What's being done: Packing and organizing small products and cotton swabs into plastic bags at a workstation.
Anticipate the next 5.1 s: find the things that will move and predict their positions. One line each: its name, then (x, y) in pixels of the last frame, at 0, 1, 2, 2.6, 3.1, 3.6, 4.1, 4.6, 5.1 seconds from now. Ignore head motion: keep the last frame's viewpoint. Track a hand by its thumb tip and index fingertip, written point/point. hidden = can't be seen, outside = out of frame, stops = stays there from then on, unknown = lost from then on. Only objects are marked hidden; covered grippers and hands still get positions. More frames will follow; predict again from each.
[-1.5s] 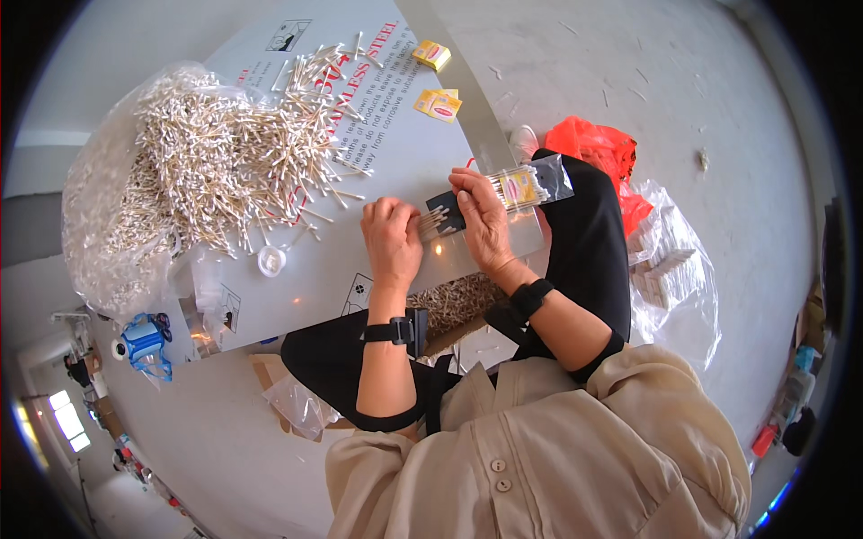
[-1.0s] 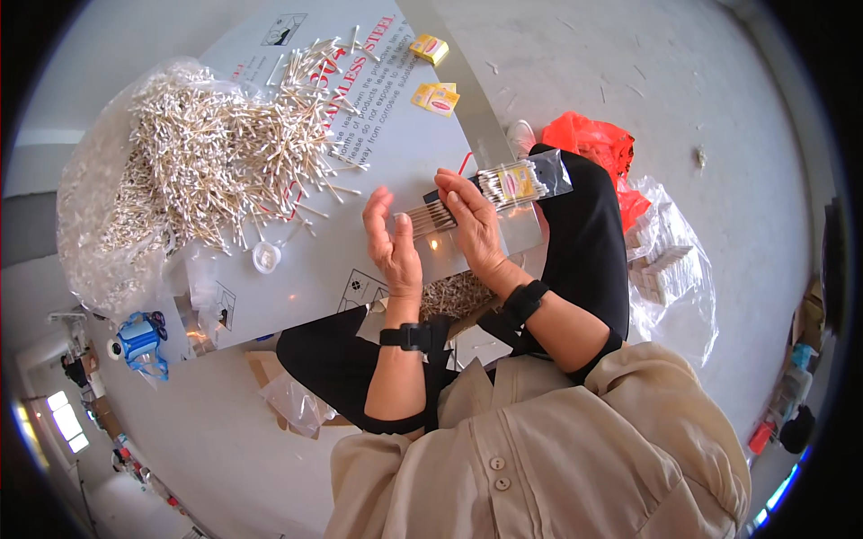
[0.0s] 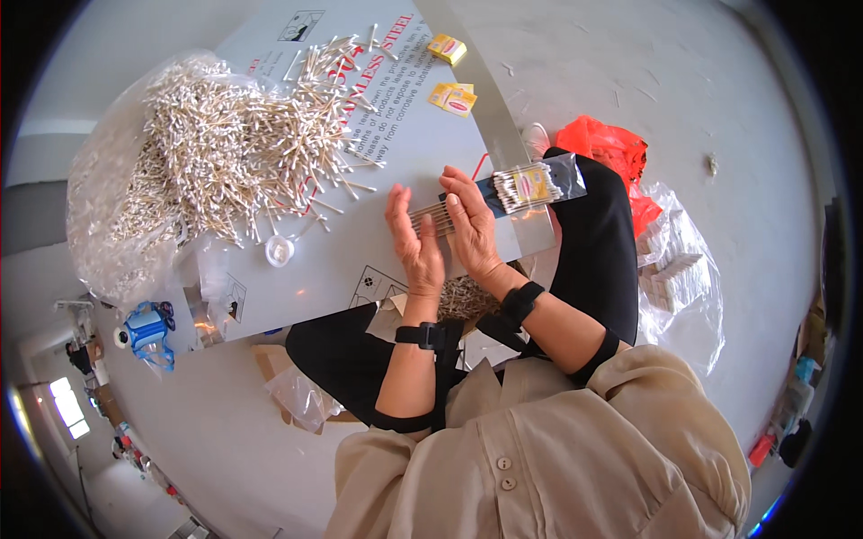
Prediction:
left hand: (427, 214)/(404, 190) (423, 184)/(416, 185) (351, 156)/(337, 172) (391, 191)/(387, 190) (414, 198)/(409, 184) (413, 224)/(397, 197) (400, 210)/(399, 206) (387, 203)/(372, 180) (410, 197)/(392, 169)
right hand: (450, 197)/(443, 182) (454, 205)/(454, 185) (453, 205)/(453, 189) (453, 206)/(450, 189) (463, 195)/(458, 179) (462, 190)/(455, 178) (460, 191)/(457, 181) (460, 187)/(450, 168) (461, 175)/(449, 158)

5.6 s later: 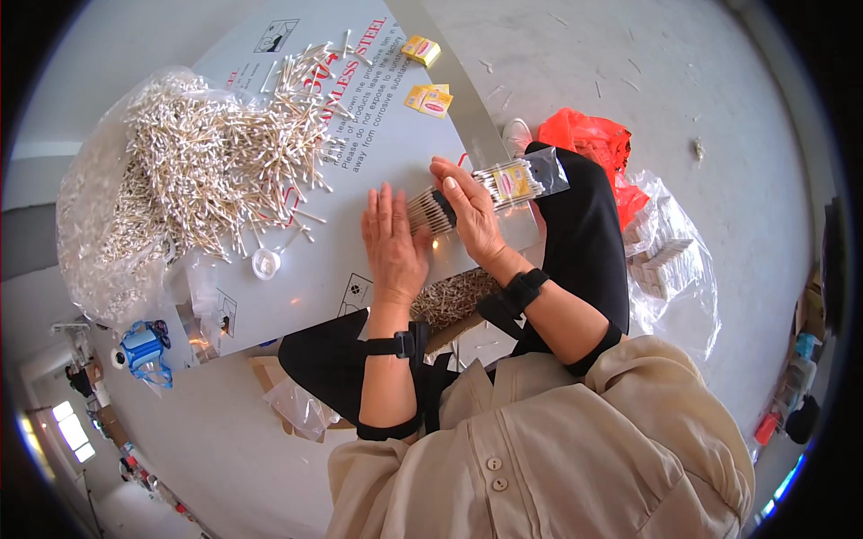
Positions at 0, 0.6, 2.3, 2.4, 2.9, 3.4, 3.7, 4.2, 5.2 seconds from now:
right hand: (448, 178)/(434, 163) (445, 186)/(433, 172) (458, 222)/(455, 217) (458, 220)/(455, 213) (455, 221)/(452, 210) (453, 220)/(450, 211) (452, 219)/(451, 211) (453, 218)/(447, 203) (443, 201)/(441, 195)

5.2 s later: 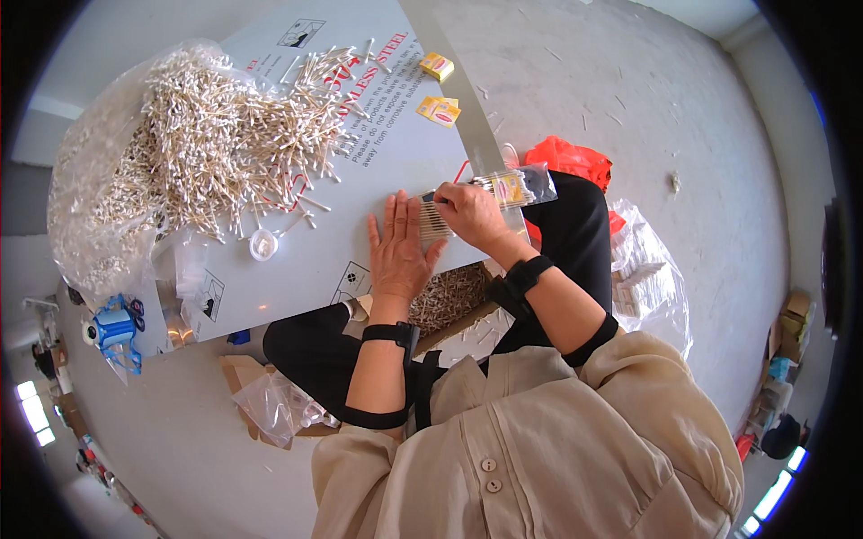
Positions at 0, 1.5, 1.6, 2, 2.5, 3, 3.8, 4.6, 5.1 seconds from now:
first bunch of cotton swabs: (429, 217) (427, 214) (430, 214) (427, 213) (426, 213) (427, 214) (422, 216) (449, 203) (455, 209)
right hand: (442, 204)/(440, 199) (457, 246)/(443, 228) (452, 234)/(446, 227) (447, 219)/(450, 221) (447, 215)/(453, 212) (447, 199)/(440, 183) (444, 194)/(438, 179) (467, 199)/(463, 165) (468, 224)/(455, 190)

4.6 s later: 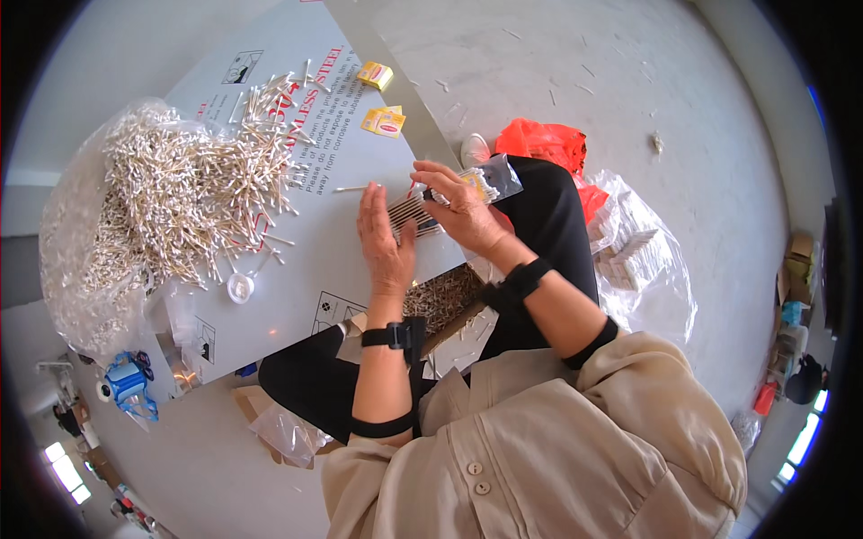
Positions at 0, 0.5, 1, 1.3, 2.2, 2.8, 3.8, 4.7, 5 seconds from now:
first bunch of cotton swabs: (409, 216) (418, 219) (421, 214) (424, 210) (441, 202) hidden hidden hidden hidden
clear plastic bag with yellow label: (488, 182) (490, 180) (487, 178) (491, 175) (474, 194) (461, 192) (470, 189) stops
left hand: (405, 215)/(378, 187) (429, 235)/(399, 198) (432, 238)/(402, 200) (431, 238)/(401, 200) (450, 226)/(422, 187) (438, 188)/(417, 164) (290, 234)/(266, 249) (283, 193)/(267, 202) (307, 227)/(302, 227)
right hand: (427, 207)/(417, 174) (435, 232)/(414, 200) (434, 233)/(425, 187) (443, 221)/(434, 176) (460, 200)/(455, 162) (471, 170)/(460, 163) (381, 190)/(381, 176) (400, 243)/(403, 234) (399, 243)/(401, 232)

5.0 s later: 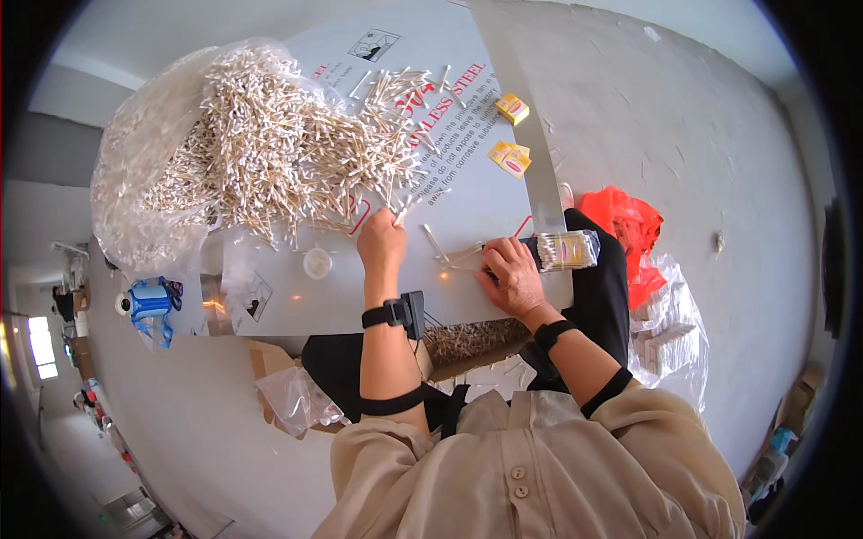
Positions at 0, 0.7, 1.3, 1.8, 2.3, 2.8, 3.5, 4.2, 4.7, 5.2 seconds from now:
second bunch of cotton swabs: (464, 257) (473, 252) (456, 253) (455, 251) (455, 250) (462, 247) (477, 246) (467, 254) stops
left hand: (394, 227)/(388, 226) (470, 216)/(467, 208) (427, 255)/(416, 244) (427, 216)/(419, 217) (440, 235)/(430, 235) (445, 240)/(443, 236) unknown

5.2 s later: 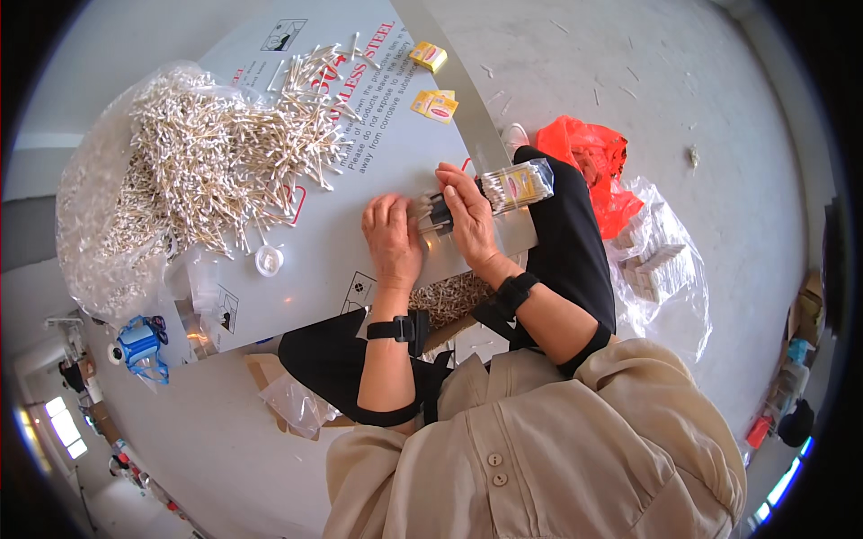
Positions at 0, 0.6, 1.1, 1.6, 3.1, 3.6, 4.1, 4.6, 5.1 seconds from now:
left hand: (408, 220)/(401, 197) (387, 218)/(373, 194) (430, 239)/(402, 202) (335, 200)/(317, 196) (409, 200)/(407, 191) (440, 239)/(413, 193) (390, 208)/(367, 184) (399, 212)/(397, 200) (405, 206)/(405, 203)

